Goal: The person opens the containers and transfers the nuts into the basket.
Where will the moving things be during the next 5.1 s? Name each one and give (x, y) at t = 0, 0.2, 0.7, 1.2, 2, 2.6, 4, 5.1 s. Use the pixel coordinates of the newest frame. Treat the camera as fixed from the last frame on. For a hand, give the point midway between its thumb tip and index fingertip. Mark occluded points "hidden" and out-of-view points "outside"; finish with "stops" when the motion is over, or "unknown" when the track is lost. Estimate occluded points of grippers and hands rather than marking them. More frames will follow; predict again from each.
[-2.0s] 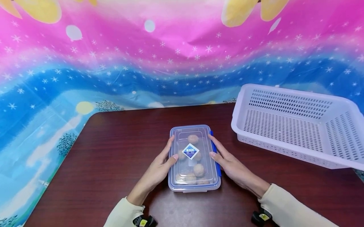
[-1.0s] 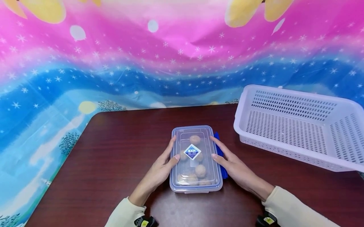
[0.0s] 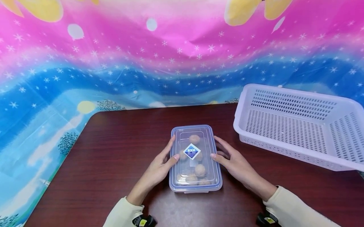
clear plastic lid with blue seal and diamond label: (195, 157) (195, 157) (195, 157) (194, 157) (194, 157) (194, 155) (196, 146) (196, 127)
left hand: (178, 145) (178, 145) (177, 146) (174, 147) (176, 150) (175, 149) (175, 143) (172, 138)
right hand: (214, 145) (214, 145) (215, 146) (214, 147) (214, 146) (213, 145) (218, 141) (222, 129)

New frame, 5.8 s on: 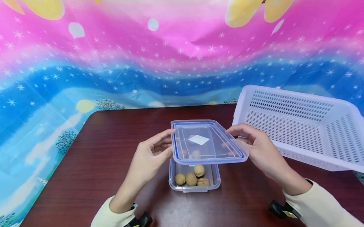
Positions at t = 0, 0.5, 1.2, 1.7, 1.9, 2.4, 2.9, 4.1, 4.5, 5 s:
clear plastic lid with blue seal and diamond label: (204, 141) (196, 140) (161, 129) (151, 120) (148, 121) (149, 123) (150, 127) stops
left hand: (178, 139) (172, 135) (141, 124) (134, 116) (131, 116) (133, 119) (134, 121) (137, 117) (147, 127) (166, 149)
right hand: (228, 137) (221, 133) (185, 118) (172, 112) (168, 112) (168, 115) (169, 119) (175, 112) (182, 115) (192, 127)

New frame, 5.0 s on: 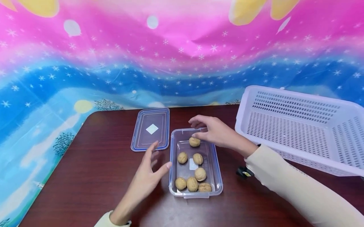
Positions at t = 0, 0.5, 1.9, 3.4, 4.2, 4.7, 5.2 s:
walnut: (183, 158) (183, 158) (183, 158) (182, 161) (184, 155) (201, 142) (225, 126)
left hand: (167, 152) (181, 170) (183, 174) stops
right hand: (193, 130) (195, 144) (181, 155) (182, 163) (183, 158) (200, 143) (224, 126)

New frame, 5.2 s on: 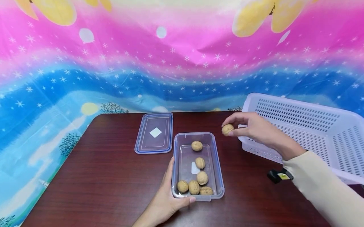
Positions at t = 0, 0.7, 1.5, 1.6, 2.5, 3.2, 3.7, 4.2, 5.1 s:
walnut: (227, 130) (254, 112) (259, 113) (258, 114) (254, 127) stops
right hand: (227, 130) (255, 112) (261, 112) (260, 114) (256, 126) (256, 126) (259, 114) (253, 110) (215, 141)

